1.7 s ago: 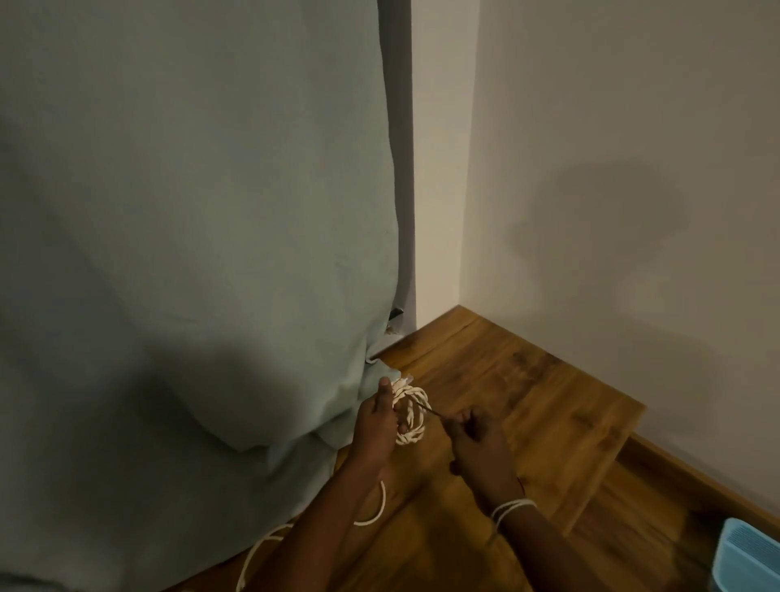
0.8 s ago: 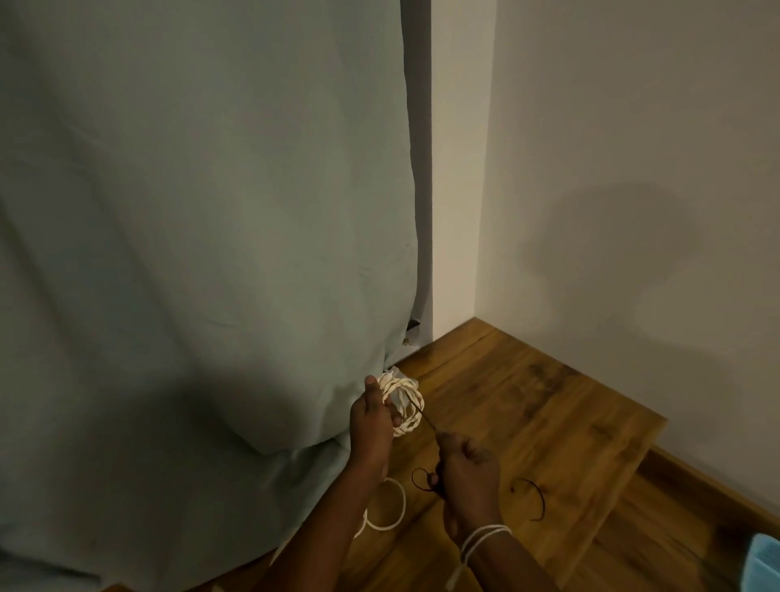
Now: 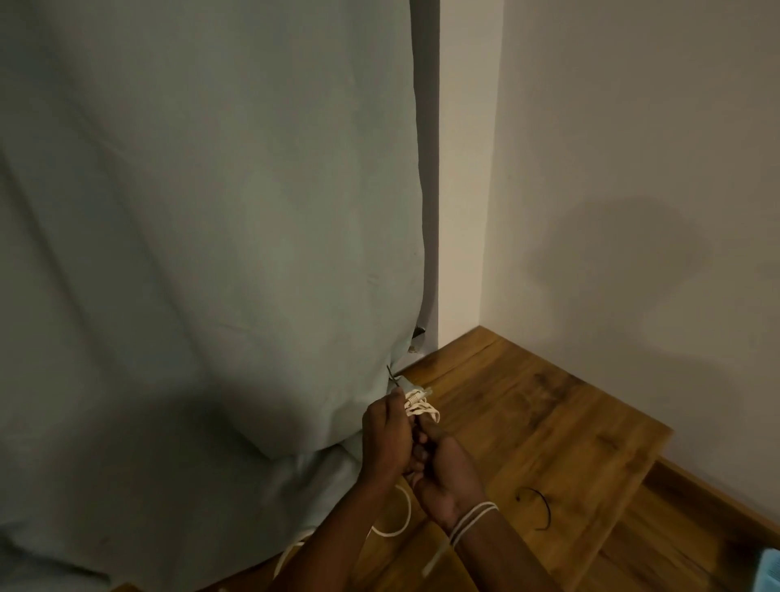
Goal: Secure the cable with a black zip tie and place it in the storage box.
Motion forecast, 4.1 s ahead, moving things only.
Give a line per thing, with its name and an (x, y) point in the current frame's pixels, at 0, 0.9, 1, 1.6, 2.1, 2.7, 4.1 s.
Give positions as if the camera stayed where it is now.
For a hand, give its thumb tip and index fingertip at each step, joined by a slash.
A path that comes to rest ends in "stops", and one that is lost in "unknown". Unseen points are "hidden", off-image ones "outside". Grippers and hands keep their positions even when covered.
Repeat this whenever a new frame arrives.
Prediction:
coiled twisted white cable: (419, 406) (416, 405) (417, 405) (392, 412) (406, 421) (403, 423) (399, 403)
black zip tie: (394, 377) (393, 378) (385, 376) (412, 438) (431, 408) (421, 384) (414, 389)
left hand: (395, 389)/(416, 408) (395, 385)/(400, 389) (396, 386)/(397, 388) (384, 396)/(383, 399) (401, 397)/(409, 389) (405, 392)/(409, 386) (404, 381)/(404, 376)
right hand: (419, 418)/(418, 434) (411, 408)/(402, 423) (410, 408)/(398, 418) (438, 449)/(420, 447) (449, 385)/(442, 370) (429, 389)/(427, 390) (423, 373)/(413, 371)

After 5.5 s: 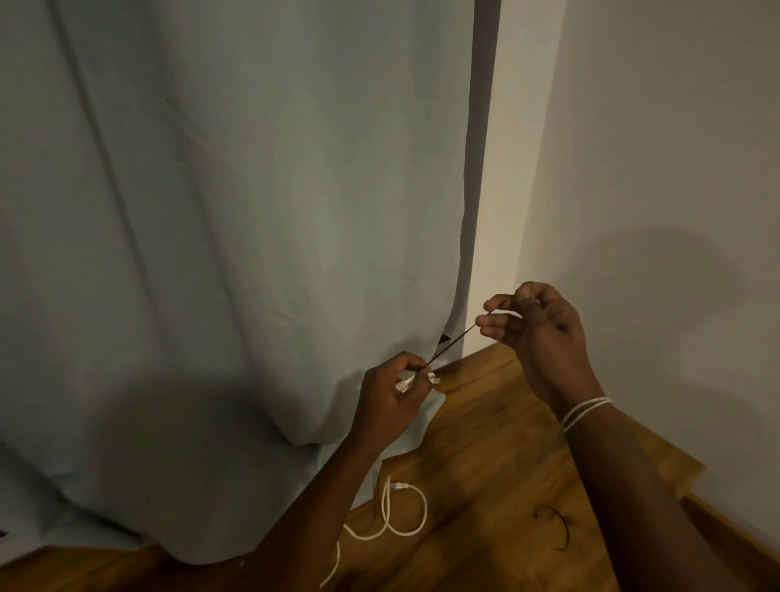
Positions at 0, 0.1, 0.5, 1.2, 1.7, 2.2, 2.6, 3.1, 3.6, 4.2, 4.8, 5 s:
coiled twisted white cable: (416, 382) (418, 387) (407, 380) (399, 389) (414, 381) (435, 409) (446, 416) (439, 423) (428, 474) (420, 455) (420, 446) (420, 443)
black zip tie: (453, 342) (456, 344) (435, 359) (426, 384) (412, 388) (436, 424) (441, 429) (426, 385) (443, 405) (421, 403) (412, 392) (414, 393)
left hand: (430, 371)/(427, 366) (433, 377)/(430, 372) (406, 372)/(409, 365) (394, 364)/(398, 360) (402, 355)/(407, 344) (440, 387)/(437, 364) (442, 388)/(445, 368) (434, 393)/(434, 375) (440, 444)/(441, 424) (419, 425)/(428, 413) (412, 415)/(413, 399) (415, 416)/(413, 398)
right hand: (524, 290)/(506, 298) (524, 286)/(505, 291) (491, 314)/(483, 327) (440, 386)/(444, 400) (419, 405)/(428, 419) (433, 384)/(419, 386) (447, 402)/(417, 394) (438, 382)/(430, 377) (457, 375)/(448, 378) (443, 411)/(435, 391) (433, 392)/(426, 390) (446, 385)/(436, 380)

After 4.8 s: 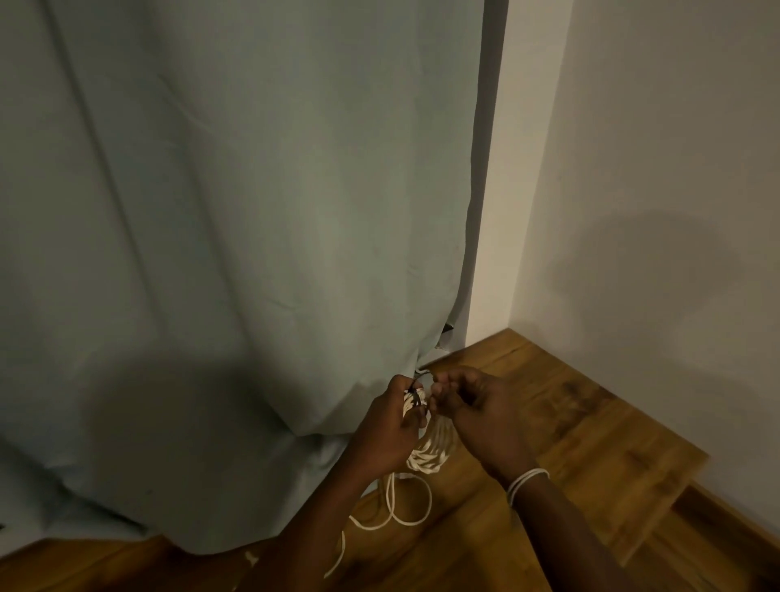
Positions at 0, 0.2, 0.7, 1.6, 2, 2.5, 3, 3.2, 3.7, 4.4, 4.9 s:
coiled twisted white cable: (428, 437) (427, 435) (427, 434) (435, 413) (442, 412) (455, 409) (451, 396) (452, 394) (463, 382) (497, 375) (502, 386)
black zip tie: (419, 383) (421, 384) (424, 383) (429, 383) (433, 379) (446, 378) (439, 363) (443, 359) (454, 351) (490, 362) (500, 370)
left hand: (419, 406)/(420, 390) (422, 407)/(420, 389) (428, 406)/(424, 390) (410, 384)/(437, 376) (445, 387)/(448, 376) (443, 392)/(454, 376) (450, 380)/(432, 378) (441, 375)/(435, 362) (451, 368)/(449, 362) (467, 398)/(464, 398) (477, 400)/(477, 400)
right hand: (441, 383)/(434, 381) (454, 376)/(445, 371) (448, 383)/(443, 373) (445, 387)/(443, 375) (442, 384)/(444, 357) (460, 386)/(459, 360) (461, 375)/(461, 350) (463, 372)/(463, 348) (477, 367)/(482, 336) (517, 361)/(522, 337) (508, 379)/(521, 362)

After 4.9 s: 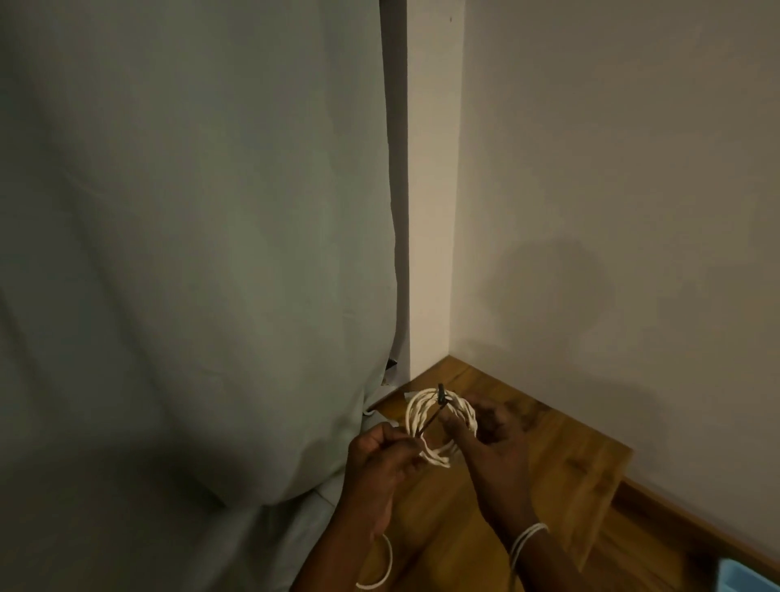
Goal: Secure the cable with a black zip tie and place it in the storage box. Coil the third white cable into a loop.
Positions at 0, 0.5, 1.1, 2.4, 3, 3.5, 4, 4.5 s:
coiled twisted white cable: (440, 426) (463, 461) (684, 532) outside outside outside outside hidden
black zip tie: (436, 409) (462, 434) (689, 499) outside outside hidden hidden hidden
left hand: (419, 443)/(419, 444) (456, 468)/(443, 431) (683, 510)/(689, 510) outside outside outside outside (547, 492)/(548, 489)
right hand: (445, 418)/(455, 398) (458, 445)/(471, 429) (692, 517)/(696, 495) outside outside outside outside (580, 505)/(583, 497)

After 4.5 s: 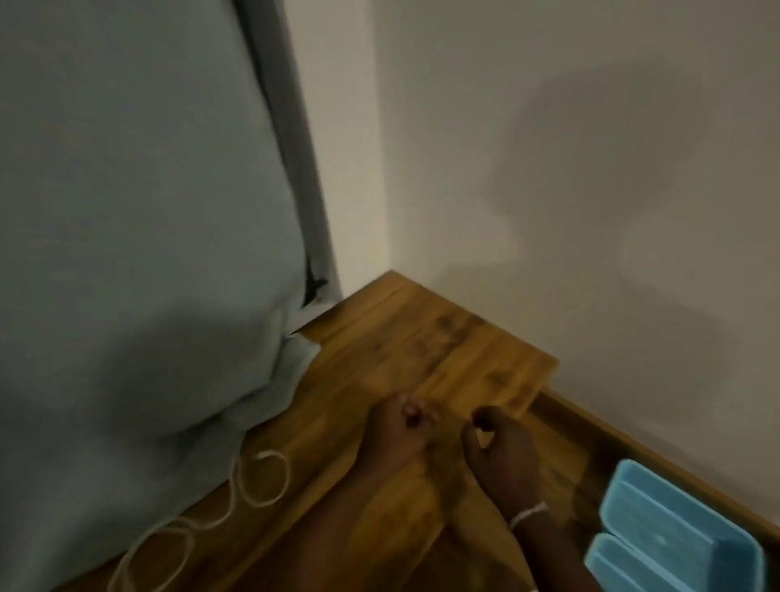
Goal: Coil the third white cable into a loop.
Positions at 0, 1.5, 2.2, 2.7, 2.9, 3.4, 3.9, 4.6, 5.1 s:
smooth white cable: (213, 513) (120, 508) (93, 473) (84, 470) (105, 446) outside (22, 405) (31, 404) outside
left hand: (430, 421)/(427, 420) (121, 567)/(126, 551) (12, 360)/(64, 335) (79, 377)/(96, 380) (66, 415)/(95, 447) outside/(55, 307) (78, 411)/(114, 436) (91, 370)/(117, 384) outside/(4, 310)
right hand: (466, 431)/(470, 423) (161, 450)/(153, 471) (186, 422)/(172, 406) (136, 406)/(131, 403) (146, 352)/(143, 343) (97, 438)/(68, 452) (99, 374)/(103, 373) (141, 421)/(143, 403) (78, 430)/(80, 467)

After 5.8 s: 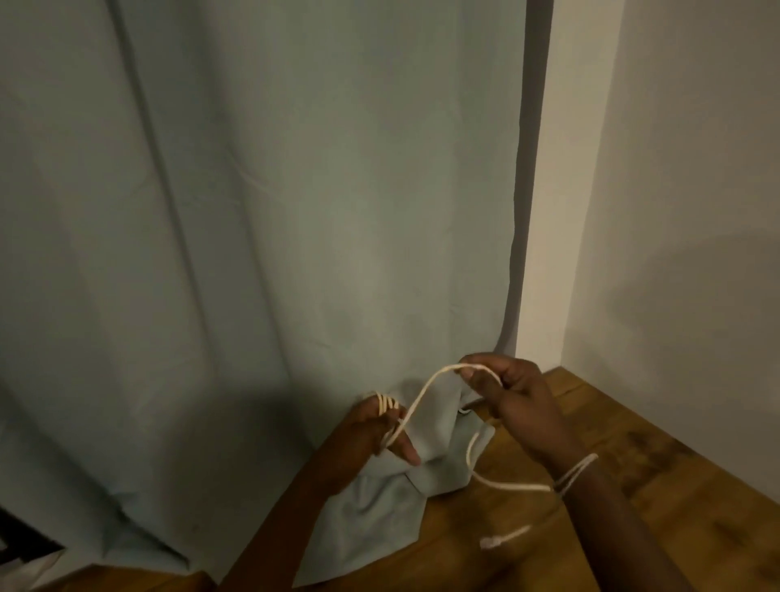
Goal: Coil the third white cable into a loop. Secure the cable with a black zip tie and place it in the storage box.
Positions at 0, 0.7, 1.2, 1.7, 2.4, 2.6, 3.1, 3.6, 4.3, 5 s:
smooth white cable: (408, 409) (394, 401) (429, 382) (419, 388) (454, 395) (455, 394) (502, 404) (522, 421) (517, 426) (498, 403)
black zip tie: (638, 583) (638, 583) (638, 583) (638, 583) (638, 583) (638, 583) (638, 583) (638, 583) (605, 574) (501, 412)
left hand: (403, 401)/(407, 436) (412, 402)/(413, 401) (405, 359)/(415, 374) (445, 399)/(434, 403) (456, 375)/(463, 395) (454, 368)/(480, 381) (488, 366)/(512, 392) (506, 394)/(520, 414) (503, 399)/(514, 417) (482, 388)/(498, 400)
right hand: (468, 372)/(456, 368) (429, 455)/(438, 485) (450, 401)/(444, 381) (463, 457)/(448, 454) (466, 357)/(436, 358) (476, 353)/(445, 367) (504, 358)/(506, 386) (582, 430)/(583, 444) (619, 576)/(609, 561) (504, 414)/(496, 424)

